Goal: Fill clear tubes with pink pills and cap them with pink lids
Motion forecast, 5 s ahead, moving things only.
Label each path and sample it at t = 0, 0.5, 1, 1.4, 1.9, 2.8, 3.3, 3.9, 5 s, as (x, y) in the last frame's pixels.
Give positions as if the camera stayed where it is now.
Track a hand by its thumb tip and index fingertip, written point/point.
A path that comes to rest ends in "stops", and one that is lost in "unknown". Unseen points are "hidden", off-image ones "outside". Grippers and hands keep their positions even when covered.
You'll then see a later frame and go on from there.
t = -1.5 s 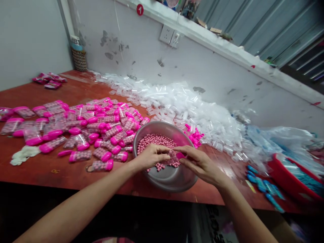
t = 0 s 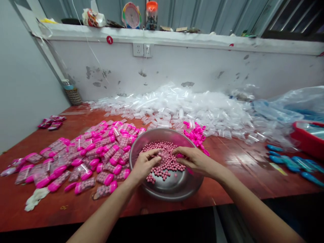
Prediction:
clear plastic tube: (162, 157) (162, 157) (158, 164) (158, 161) (161, 165) hidden hidden hidden hidden
pink plastic lid: (180, 157) (178, 150) (165, 161) (164, 155) (169, 162) hidden hidden hidden hidden
left hand: (163, 158)/(164, 151) (163, 157)/(165, 151) (161, 164)/(168, 164) (160, 159)/(165, 153) (164, 165)/(169, 157) (132, 134)/(127, 126) (153, 151)/(152, 143) (153, 157)/(154, 150) (157, 158)/(157, 150)
right hand: (177, 159)/(172, 156) (176, 152)/(172, 142) (166, 165)/(166, 164) (171, 165)/(167, 152) (171, 157)/(165, 155) (206, 152)/(207, 150) (210, 146)/(210, 143) (202, 152)/(203, 150) (216, 138)/(213, 137)

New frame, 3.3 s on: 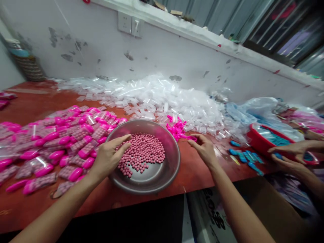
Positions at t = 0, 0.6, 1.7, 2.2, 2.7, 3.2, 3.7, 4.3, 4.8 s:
clear plastic tube: hidden hidden hidden (144, 153) (145, 170) (130, 155) (142, 152) stops
left hand: (130, 144)/(131, 136) (130, 151)/(132, 143) (134, 152)/(135, 143) (144, 147)/(146, 153) (121, 150)/(126, 146) (116, 147)/(120, 139) (140, 154)/(145, 148) (141, 154)/(143, 146) (142, 158)/(145, 150)
right hand: (188, 141)/(188, 137) (180, 146)/(181, 144) (194, 133)/(192, 132) (148, 157)/(145, 143) (147, 173)/(149, 170) (128, 162)/(129, 158) (140, 160)/(142, 155) (152, 161)/(150, 161) (149, 155)/(147, 155)

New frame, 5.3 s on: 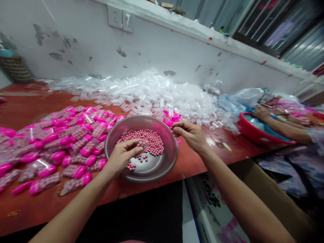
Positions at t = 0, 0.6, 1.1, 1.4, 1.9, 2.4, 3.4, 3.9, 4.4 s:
clear plastic tube: (142, 144) (144, 149) (138, 152) (143, 152) (140, 159) (136, 149) (138, 155) (131, 145) (92, 132)
pink plastic lid: (179, 142) (179, 143) (148, 148) (154, 144) (147, 156) (143, 142) (144, 153) (133, 137) (93, 125)
left hand: (145, 148)/(145, 141) (147, 150)/(148, 145) (141, 150)/(146, 148) (142, 153)/(148, 151) (142, 158)/(148, 159) (136, 144)/(142, 140) (141, 155)/(147, 147) (129, 141)/(129, 134) (93, 127)/(88, 120)
right hand: (174, 129)/(171, 128) (179, 145)/(178, 144) (147, 150)/(142, 139) (154, 147)/(151, 136) (150, 159)/(145, 156) (156, 149)/(153, 140) (145, 150)/(143, 148) (161, 116)/(159, 117) (152, 113)/(153, 113)

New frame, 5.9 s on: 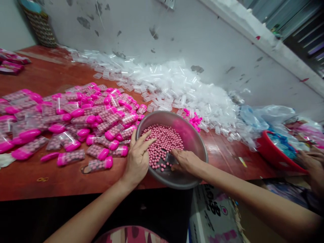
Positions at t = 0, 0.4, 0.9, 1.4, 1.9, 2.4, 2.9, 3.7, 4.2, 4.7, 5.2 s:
clear plastic tube: (171, 159) (161, 152) (152, 150) (167, 139) (184, 144) (182, 138) (177, 139) (172, 140) (176, 142) (179, 142) (178, 143)
left hand: (144, 149)/(158, 139) (144, 150)/(159, 139) (145, 148)/(159, 140) (167, 144)/(171, 131) (188, 146)/(188, 140) (184, 143)/(184, 134) (184, 145)/(182, 135) (177, 143)/(170, 136) (181, 143)/(173, 138) (183, 146)/(180, 140) (184, 147)/(182, 141)
right hand: (174, 166)/(174, 158) (161, 156)/(161, 150) (151, 154)/(148, 148) (172, 145)/(169, 141) (190, 146)/(184, 139) (183, 152)/(181, 153) (175, 156)/(173, 157) (211, 131)/(208, 131) (200, 128)/(201, 128) (202, 143)/(201, 142) (200, 147)/(196, 143)

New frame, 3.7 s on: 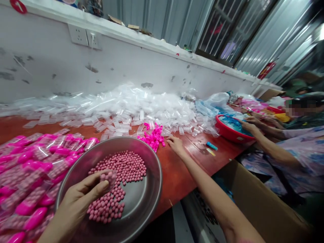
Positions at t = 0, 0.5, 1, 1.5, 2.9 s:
clear plastic tube: (107, 179) (110, 179) (109, 181) (103, 185) (97, 193)
pink plastic lid: hidden hidden (165, 155) hidden (110, 183)
left hand: (108, 182)/(109, 171) (111, 180)/(111, 173) (110, 185)/(114, 174) (107, 189)/(113, 177) (98, 192)/(110, 179)
right hand: (167, 140)/(165, 140) (162, 139)/(164, 137) (165, 154)/(165, 153) (162, 161)/(159, 157) (125, 186)/(125, 174)

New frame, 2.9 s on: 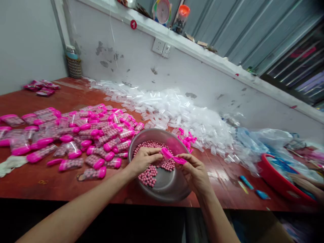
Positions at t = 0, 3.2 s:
right hand: (183, 162)/(181, 155) (148, 169)/(145, 158)

